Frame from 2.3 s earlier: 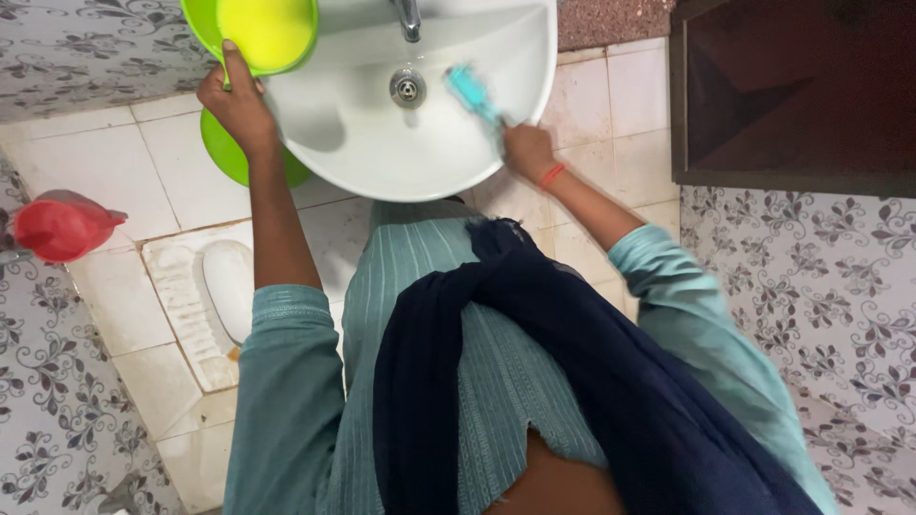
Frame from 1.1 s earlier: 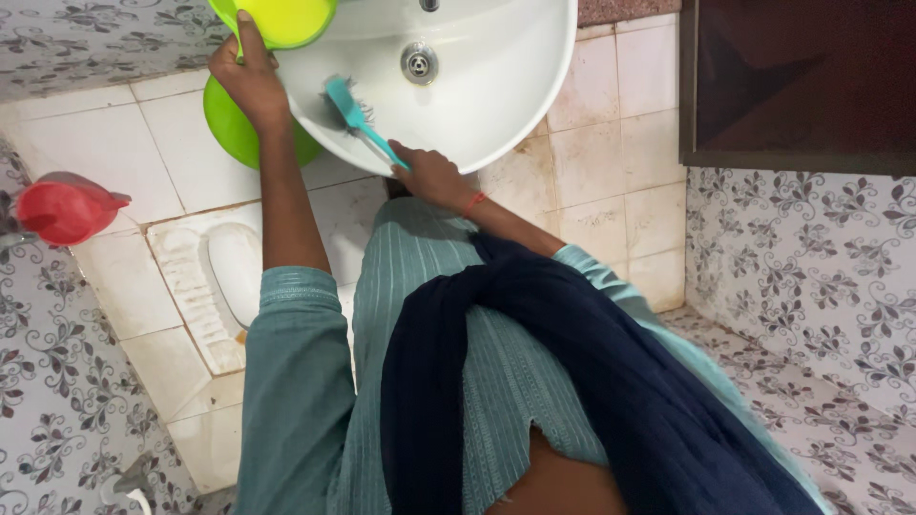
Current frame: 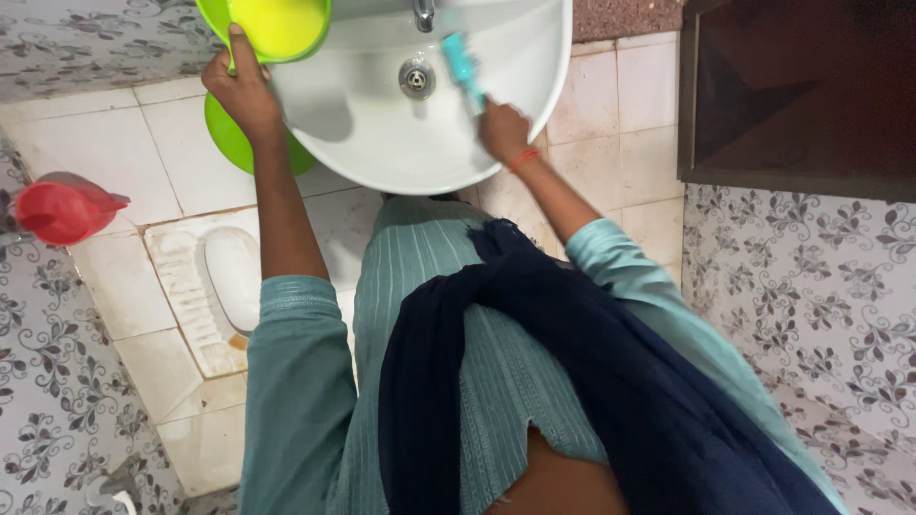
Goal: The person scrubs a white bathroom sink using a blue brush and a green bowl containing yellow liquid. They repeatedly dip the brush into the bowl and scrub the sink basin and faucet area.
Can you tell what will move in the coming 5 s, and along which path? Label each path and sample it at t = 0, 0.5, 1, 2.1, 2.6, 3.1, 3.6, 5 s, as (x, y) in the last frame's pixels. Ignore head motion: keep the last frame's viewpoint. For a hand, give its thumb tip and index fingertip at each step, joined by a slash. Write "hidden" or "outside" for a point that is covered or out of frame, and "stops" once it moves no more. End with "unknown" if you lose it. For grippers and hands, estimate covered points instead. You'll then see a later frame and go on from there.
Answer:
green plastic bowl with handle: (265, 16) (259, 6) (259, 8) (259, 8) (259, 9) (299, 53) (340, 96) (338, 99)
blue scrub brush: (464, 72) (431, 87) (341, 116) (509, 96) (388, 157) (489, 110) (473, 113) (427, 132)
left hand: (232, 31)/(260, 77) (228, 26)/(253, 78) (227, 29)/(253, 79) (227, 28)/(253, 77) (227, 25)/(252, 75) (277, 95)/(290, 136) (316, 123)/(327, 152) (316, 126)/(328, 149)
right hand: (485, 118)/(485, 98) (452, 129)/(455, 115) (378, 167)/(375, 140) (544, 136)/(537, 119) (429, 201)/(425, 177) (521, 147)/(517, 130) (505, 148)/(499, 129) (460, 168)/(457, 146)

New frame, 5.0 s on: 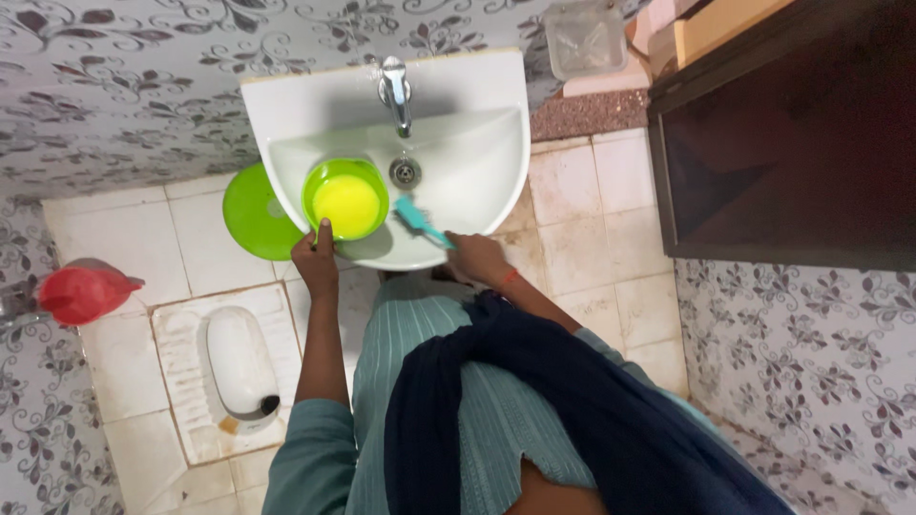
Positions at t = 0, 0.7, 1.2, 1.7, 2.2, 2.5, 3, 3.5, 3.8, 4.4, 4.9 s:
blue scrub brush: (421, 223) (429, 218) (415, 224) (472, 174) (437, 183) (415, 188) (421, 181) (427, 187) (412, 189) (421, 196) (417, 197)
right hand: (451, 252)/(448, 234) (456, 241)/(452, 226) (447, 250)/(444, 230) (496, 207)/(492, 197) (461, 212)/(456, 203) (442, 216)/(435, 203) (450, 212)/(442, 198) (455, 221)/(451, 204) (439, 221)/(435, 208) (450, 228)/(446, 212) (442, 223)/(441, 206)

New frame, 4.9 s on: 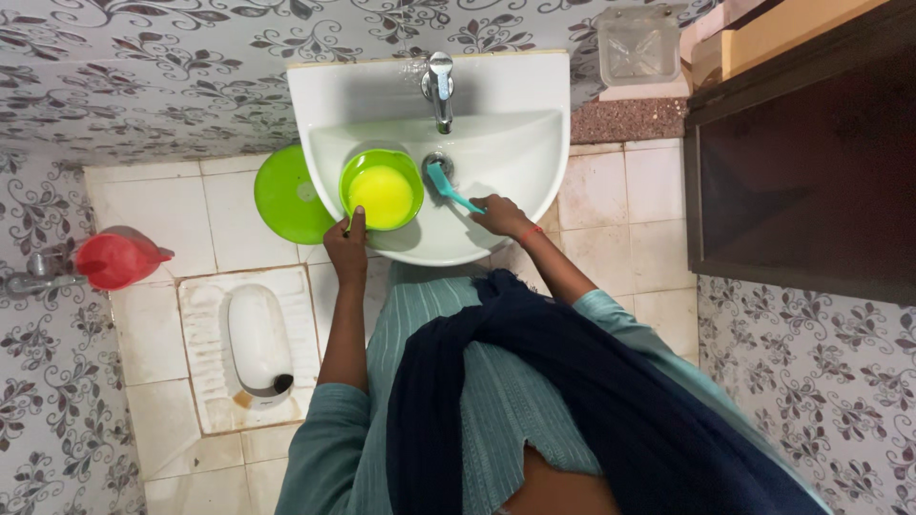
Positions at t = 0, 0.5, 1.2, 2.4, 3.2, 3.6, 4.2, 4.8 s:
blue scrub brush: (449, 190) (450, 174) (456, 173) (453, 178) (478, 157) (426, 201) (433, 170) (443, 168)
left hand: (360, 209)/(367, 227) (362, 207)/(366, 230) (356, 202)/(362, 226) (369, 200)/(371, 220) (368, 199)/(376, 217) (367, 195)/(375, 210) (363, 193)/(369, 215) (365, 205)/(370, 226)
right hand: (472, 218)/(473, 201) (471, 206)/(470, 190) (482, 206)/(477, 189) (473, 207)/(470, 197) (501, 184)/(495, 176) (444, 217)/(438, 199) (449, 204)/(445, 187) (461, 197)/(460, 192)

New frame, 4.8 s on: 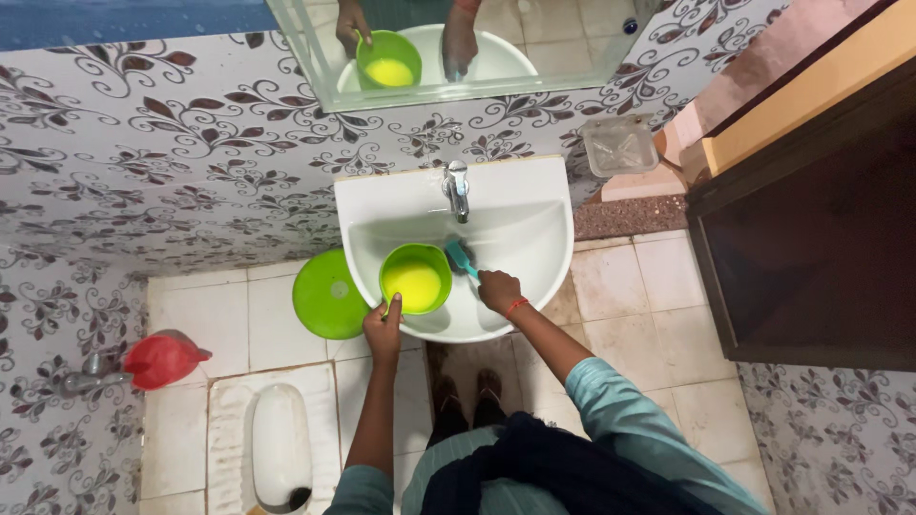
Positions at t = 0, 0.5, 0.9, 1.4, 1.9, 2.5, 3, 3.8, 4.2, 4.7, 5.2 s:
blue scrub brush: (464, 262) (463, 265) (459, 272) (457, 266) (465, 259) (467, 264) (497, 269) (505, 250) (444, 300) (480, 257) (493, 266)
right hand: (482, 286)/(481, 283) (488, 297)/(484, 281) (484, 301)/(477, 284) (480, 295)/(474, 278) (488, 286)/(482, 270) (490, 289)/(487, 282) (515, 289)/(514, 289) (523, 268)/(523, 269) (459, 313)/(455, 307) (499, 275)/(498, 275) (516, 283)/(514, 282)

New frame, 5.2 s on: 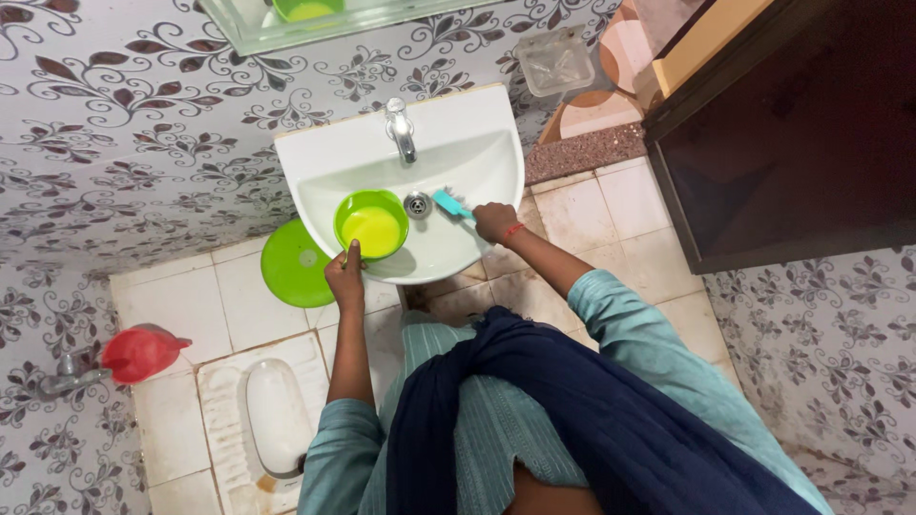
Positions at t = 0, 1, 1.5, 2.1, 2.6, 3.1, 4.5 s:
blue scrub brush: (457, 207) (425, 209) (420, 220) (419, 237) (418, 247) (487, 173) (485, 213)
right hand: (482, 222)/(481, 222) (449, 232)/(447, 227) (447, 240)/(442, 232) (438, 253)/(432, 241) (441, 260)/(435, 248) (515, 195)/(512, 195) (514, 244)/(509, 227)

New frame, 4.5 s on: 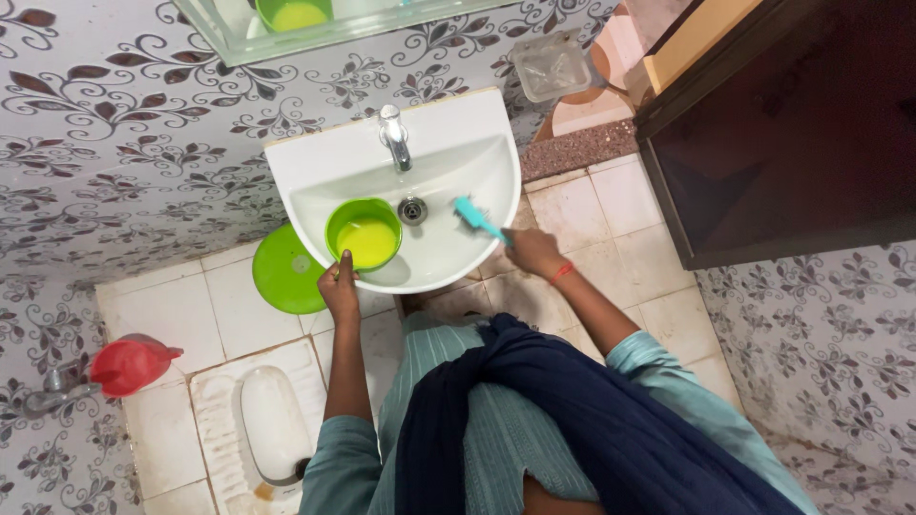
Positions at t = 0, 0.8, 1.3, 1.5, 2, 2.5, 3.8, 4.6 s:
blue scrub brush: (479, 220) (485, 209) (424, 256) (479, 206) (432, 251) (436, 242) (467, 223) (437, 238)
right hand: (510, 250)/(504, 234) (511, 234)/(516, 232) (459, 270)/(459, 267) (506, 228)/(511, 227) (460, 266)/(466, 260) (465, 257)/(468, 254) (493, 240)/(496, 242) (462, 253)/(465, 252)

